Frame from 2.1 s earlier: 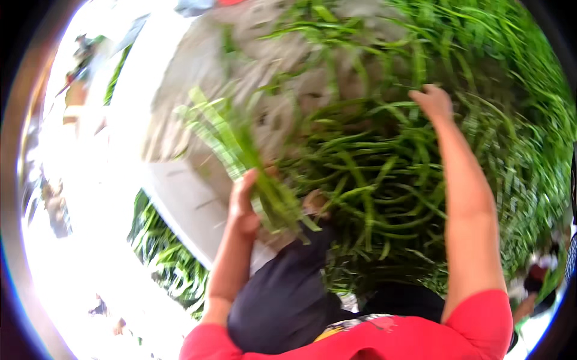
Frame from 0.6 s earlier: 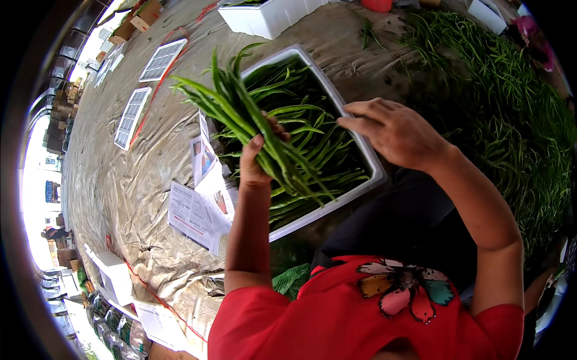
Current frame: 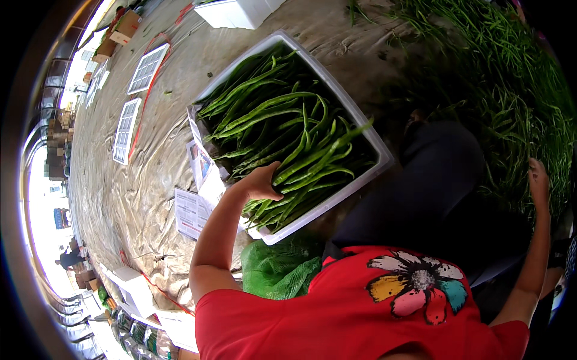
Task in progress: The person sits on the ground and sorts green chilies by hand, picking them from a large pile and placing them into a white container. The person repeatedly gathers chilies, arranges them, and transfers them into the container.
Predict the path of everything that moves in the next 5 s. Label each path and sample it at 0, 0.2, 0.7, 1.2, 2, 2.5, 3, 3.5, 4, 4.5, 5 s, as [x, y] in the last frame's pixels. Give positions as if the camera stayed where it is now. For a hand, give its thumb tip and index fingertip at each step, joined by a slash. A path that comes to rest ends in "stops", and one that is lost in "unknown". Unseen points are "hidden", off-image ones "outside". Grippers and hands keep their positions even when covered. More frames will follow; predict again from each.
bunch of green chilies: [299, 173] [303, 174] [304, 185] [314, 177] stops
left hand: [282, 197]/[284, 167] [276, 196]/[276, 169] [282, 204]/[290, 170] [217, 217]/[216, 206] [231, 196]/[225, 188] [318, 197]/[308, 167] [315, 184]/[310, 163] [310, 171]/[307, 153] [322, 146]/[311, 131] [328, 143]/[325, 125] [319, 195]/[316, 170]
right hand: [533, 169]/[532, 157] [518, 175]/[517, 166] [513, 184]/[511, 176] [380, 130]/[376, 126] [352, 128]/[353, 134] [345, 123]/[356, 131] [357, 144]/[356, 146] [356, 144]/[348, 139] [500, 124]/[497, 111] [513, 179]/[512, 173] [512, 180]/[508, 176]

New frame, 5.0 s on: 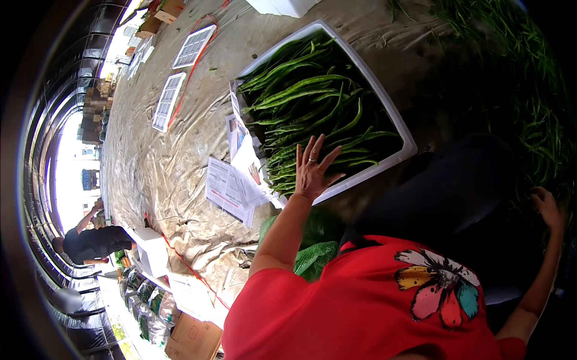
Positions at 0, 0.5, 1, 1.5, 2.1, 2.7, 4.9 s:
left hand: [342, 173]/[341, 148] [249, 173]/[243, 163] [276, 169]/[267, 162] [257, 144]/[255, 138] [288, 90]/[282, 81] [279, 113]/[276, 101] unknown
right hand: [535, 194]/[532, 190] [535, 196]/[532, 192] [534, 196]/[533, 192] [538, 206]/[535, 202] [538, 225]/[536, 223] [539, 215]/[536, 213] [526, 229]/[524, 223]

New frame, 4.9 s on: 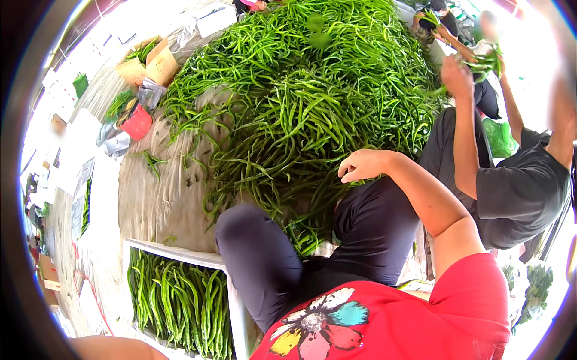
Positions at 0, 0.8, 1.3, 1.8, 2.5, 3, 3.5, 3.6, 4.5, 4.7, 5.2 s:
bunch of green chilies: hidden hidden [352, 79] [353, 83] [255, 89] [243, 86] [320, 114] [318, 117] [185, 199] [187, 208] [194, 207]
right hand: [345, 182]/[343, 176] [355, 106]/[355, 110] [357, 77]/[357, 78] [372, 73]/[364, 72] [320, 142]/[314, 148] [323, 179]/[322, 175] [351, 180]/[350, 180] [355, 182]/[353, 182] [276, 156]/[276, 155] [242, 139]/[242, 139] [211, 117]/[210, 116]

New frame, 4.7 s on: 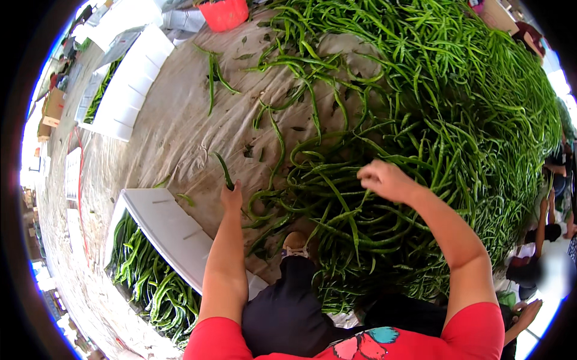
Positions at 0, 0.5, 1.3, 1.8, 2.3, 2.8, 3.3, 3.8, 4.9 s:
bunch of green chilies: [225, 173] [235, 171] [215, 141] [250, 161] [232, 163] [242, 138] [225, 99] [233, 88] [294, 156]
long green chili: hidden hidden [333, 133] [252, 149] [225, 152] [236, 129] hidden hidden hidden
long slender green chili: [316, 112] [316, 112] [316, 112] [316, 112] [302, 127] [292, 147] [346, 165] [339, 169] [352, 149]
left hand: [238, 181]/[234, 188] [241, 186]/[234, 190] [239, 161]/[240, 155] [254, 184]/[257, 181] [245, 177]/[249, 178] [261, 152]/[260, 153] [218, 117]/[218, 108] [235, 101]/[238, 80] [288, 168]/[289, 156]
right hand: [365, 183]/[364, 176] [331, 76]/[331, 72] [365, 155]/[358, 148] [330, 121]/[330, 116] [318, 152]/[313, 150] [304, 193]/[301, 188] [355, 202]/[351, 199] [349, 207]/[348, 204] [353, 194]/[352, 190]

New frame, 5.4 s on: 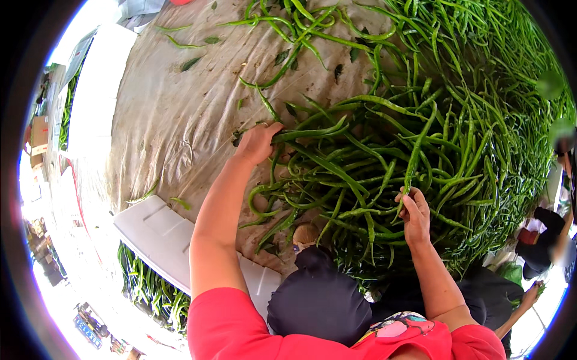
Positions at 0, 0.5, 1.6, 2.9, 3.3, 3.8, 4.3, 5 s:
bunch of green chilies: [302, 139] [329, 133] [482, 312] [310, 61] [316, 60] [316, 61] [320, 59] [388, 152]
long slender green chili: [417, 151] [432, 147] [509, 275] hidden hidden hidden hidden hidden
small bunch of green chilies: hidden hidden hidden hidden hidden [447, 40] [474, 36] [460, 255]
left hand: [275, 140]/[284, 126] [298, 123]/[311, 107] [433, 336]/[446, 311] [331, 92]/[319, 89] [330, 95]/[317, 95] [329, 101]/[315, 98] [331, 95]/[317, 94] [399, 184]/[387, 166]
right hand: [407, 195]/[404, 189] [419, 201]/[413, 190] [423, 339]/[433, 322] [448, 137]/[446, 127] [466, 64]/[464, 63] [447, 55]/[449, 60] [477, 52]/[477, 60] [460, 273]/[455, 269]

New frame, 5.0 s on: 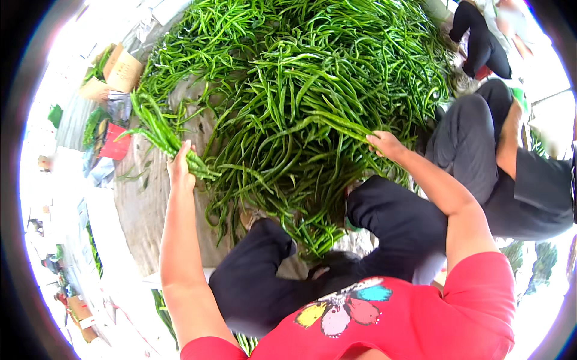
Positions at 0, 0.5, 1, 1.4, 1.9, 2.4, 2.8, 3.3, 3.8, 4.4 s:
bunch of green chilies: [170, 140] [207, 188] [285, 141] [211, 131] [209, 130] [239, 134] [277, 152] [227, 139] [218, 129] [204, 144]
small bunch of green chilies: [345, 127] [353, 126] [283, 109] hidden hidden hidden hidden hidden hidden hidden
thick curved green chili: hidden hidden hidden hidden [353, 88] [370, 89] [338, 154] [256, 97] [228, 83] [207, 95]
left hand: [187, 143]/[184, 143] [244, 185]/[240, 180] [315, 141]/[315, 133] [243, 142]/[240, 132] [236, 149]/[228, 130] [268, 149]/[265, 128] [290, 196]/[298, 174] [240, 178]/[244, 154] [219, 150]/[223, 134] [199, 161]/[207, 145]
right hand: [365, 136]/[365, 140] [388, 144]/[381, 138] [338, 150]/[328, 128] [351, 101]/[346, 97] [367, 103]/[365, 103] [398, 121]/[389, 118] [375, 147]/[370, 130] [350, 91]/[356, 92] [319, 130]/[331, 110] [360, 99]/[362, 100]

